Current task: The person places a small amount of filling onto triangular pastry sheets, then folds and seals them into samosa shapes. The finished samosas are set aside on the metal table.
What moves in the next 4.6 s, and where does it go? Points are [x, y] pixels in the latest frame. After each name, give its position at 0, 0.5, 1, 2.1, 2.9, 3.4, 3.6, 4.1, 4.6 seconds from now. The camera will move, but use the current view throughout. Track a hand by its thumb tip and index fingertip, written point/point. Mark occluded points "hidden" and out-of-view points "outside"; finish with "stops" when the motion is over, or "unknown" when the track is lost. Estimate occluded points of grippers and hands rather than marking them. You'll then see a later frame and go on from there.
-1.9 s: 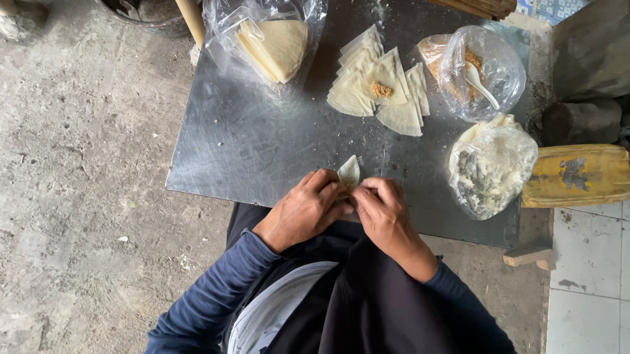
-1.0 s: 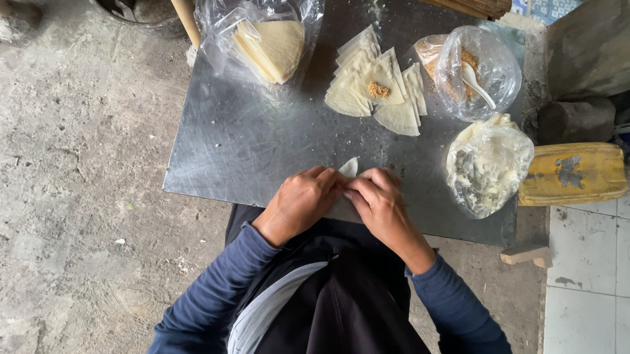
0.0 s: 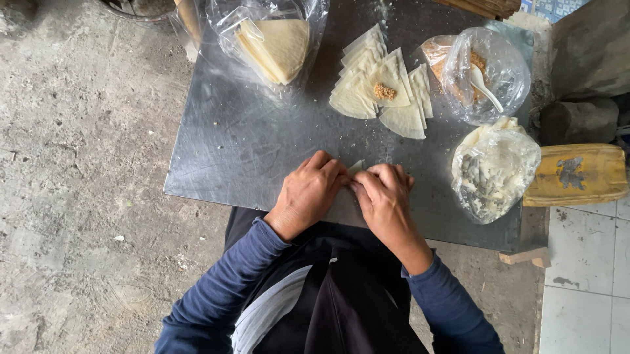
filled pastry sheet: [354, 171] [356, 167] [357, 166] [349, 260] hidden hidden hidden hidden hidden
filled pastry sheet: [387, 86] [387, 86] [387, 86] [387, 86] [384, 85] [387, 83] [388, 84] [386, 113] [382, 164]
left hand: [344, 178]/[342, 171] [348, 179]/[345, 169] [342, 177]/[350, 164] [352, 120]/[348, 103] [362, 79]/[356, 76] [369, 83]/[373, 63] [368, 82]/[372, 62] [369, 77]/[369, 68] [364, 162]/[353, 155]
right hand: [353, 184]/[355, 177] [356, 179]/[356, 169] [360, 179]/[359, 164] [357, 261]/[357, 251] [411, 158]/[411, 148] [397, 100]/[404, 97] [401, 94]/[408, 95] [403, 127]/[406, 125] [396, 183]/[399, 179]

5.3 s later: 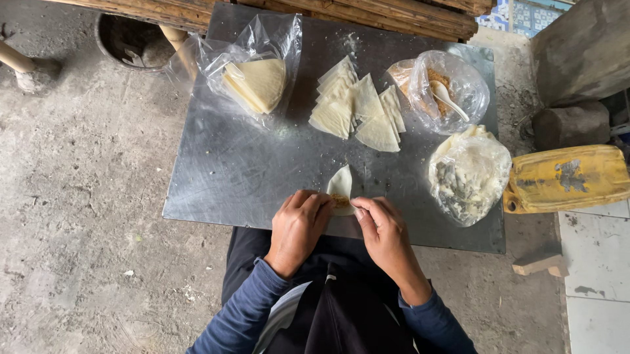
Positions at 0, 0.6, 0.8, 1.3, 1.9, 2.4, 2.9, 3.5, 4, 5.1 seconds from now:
filled pastry sheet: [341, 193] [339, 189] [340, 187] [342, 187] [345, 186] [344, 184] [344, 183] [346, 181] [346, 174] [349, 163]
left hand: [327, 205]/[326, 196] [334, 211]/[334, 203] [334, 214]/[335, 201] [330, 210]/[335, 198] [338, 196]/[335, 191] [338, 201]/[332, 193] [337, 194]/[334, 186] [337, 188]/[334, 182] [338, 182]/[338, 172] [338, 170]/[342, 157]
right hand: [358, 209]/[355, 200] [346, 211]/[347, 200] [345, 215]/[343, 202] [345, 221]/[344, 205] [353, 199]/[353, 188] [346, 199]/[347, 192] [347, 198]/[348, 191] [349, 195]/[351, 187] [352, 188]/[352, 179] [352, 170]/[353, 159]

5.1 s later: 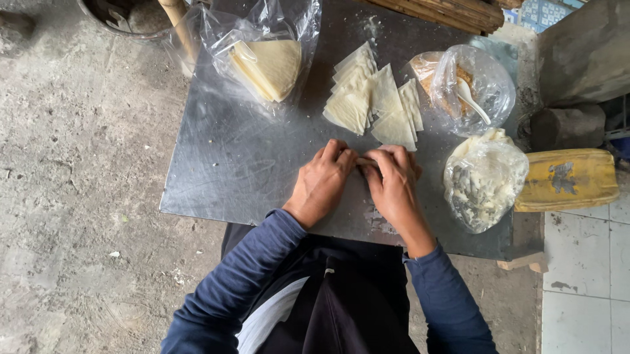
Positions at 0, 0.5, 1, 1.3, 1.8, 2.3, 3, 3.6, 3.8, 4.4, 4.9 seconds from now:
filled pastry sheet: [364, 161] [338, 242] hidden hidden hidden hidden hidden hidden hidden hidden hidden
triangular pastry sheet: [345, 113] [345, 113] [345, 113] [354, 116] [344, 164] [334, 184] stops
triangular pastry sheet: hidden hidden hidden hidden [348, 110] [348, 110] [334, 130] [331, 137] stops
triangular pastry sheet: [395, 131] [395, 131] [395, 131] [395, 131] [395, 131] [395, 131] [400, 131] [398, 177] [397, 188] [383, 206] [393, 221]
triangular pastry sheet: hidden hidden hidden hidden hidden hidden [362, 121] [351, 122] [351, 121] [344, 119] [347, 125]
left hand: [351, 167]/[355, 153] [331, 126]/[319, 105] [333, 101]/[326, 95] [334, 105]/[325, 101] [319, 155]/[315, 145] [324, 132]/[315, 128] [315, 132]/[309, 124] stops
right hand: [364, 167]/[367, 156] [343, 247]/[344, 236] [360, 254]/[356, 230] [391, 142]/[393, 128] [376, 110]/[377, 96] [434, 129]/[437, 119] [401, 154]/[400, 147] [405, 196]/[401, 187] [407, 208]/[403, 199] [394, 220]/[389, 214] [365, 130]/[367, 110]

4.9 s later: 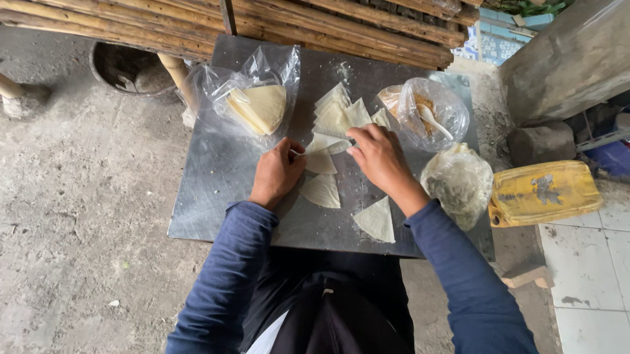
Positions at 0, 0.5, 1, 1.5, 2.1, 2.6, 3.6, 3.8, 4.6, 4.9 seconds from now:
triangular pastry sheet: [319, 160] [314, 161] [313, 158] [322, 150] [319, 155] [310, 157] [305, 163] stops
triangular pastry sheet: [331, 144] [339, 140] [348, 177] [351, 183] stops
triangular pastry sheet: [357, 115] [357, 115] [357, 115] [357, 115] [357, 115] [357, 115] [357, 115] [355, 112] [342, 137] [338, 136]
left hand: [304, 158]/[299, 149] [297, 161]/[294, 157] [308, 166]/[304, 153] [325, 185]/[325, 165] [315, 161]/[320, 136] [297, 169]/[298, 160] [298, 180]/[297, 165] stops
right hand: [349, 149]/[349, 132] [350, 123]/[351, 121] [363, 168]/[369, 160] [363, 171]/[370, 161] [363, 181]/[362, 172] [320, 216]/[319, 197] [352, 148]/[355, 136] [345, 133]/[351, 124] [335, 154]/[336, 149] [348, 135]/[349, 136]

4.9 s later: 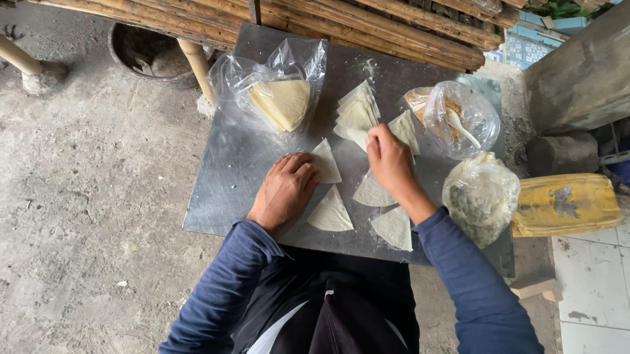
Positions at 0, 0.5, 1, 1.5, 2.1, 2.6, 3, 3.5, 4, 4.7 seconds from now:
triangular pastry sheet: [359, 138] [397, 123] [360, 133] [355, 148] stops
white plastic spoon: [460, 127] [460, 127] [460, 127] [460, 127] [461, 131] [469, 121] [454, 123] [468, 128] [382, 150] [379, 148]
left hand: [317, 179]/[314, 169] [318, 179]/[316, 168] [318, 179]/[316, 169] [316, 180]/[315, 168] [315, 191]/[313, 179] [323, 207]/[318, 196] [324, 208]/[317, 197] [320, 201]/[310, 177] [320, 195]/[307, 172] [320, 194]/[307, 172]
right hand: [370, 138]/[372, 139] [407, 114]/[405, 111] [365, 148]/[362, 142] [359, 168]/[352, 154] [480, 139]/[484, 136] [481, 133]/[482, 126] [464, 134]/[464, 134] [485, 139]/[480, 141] [408, 159]/[407, 160] [406, 162]/[403, 155]

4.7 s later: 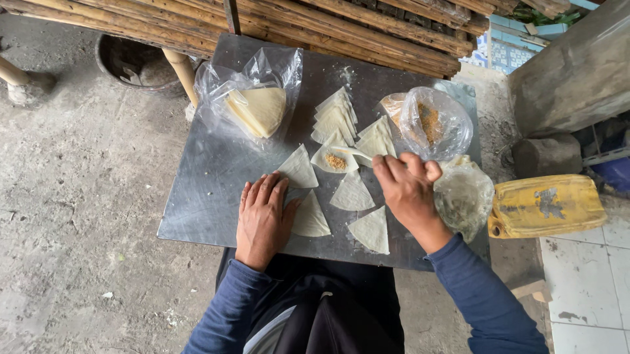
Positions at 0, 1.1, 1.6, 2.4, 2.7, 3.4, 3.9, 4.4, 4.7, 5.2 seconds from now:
white plastic spoon: [354, 153] [447, 132] [390, 184] [412, 174] [449, 126] [463, 132] [315, 165] [303, 169] [308, 166] [452, 130]
right hand: [382, 167]/[378, 161] [464, 144]/[462, 145] [419, 194]/[416, 192] [441, 186]/[436, 183] [473, 139]/[470, 140] [487, 148]/[483, 147] [346, 170]/[342, 168] [335, 184]/[330, 176] [344, 182]/[339, 173] [476, 147]/[472, 140]

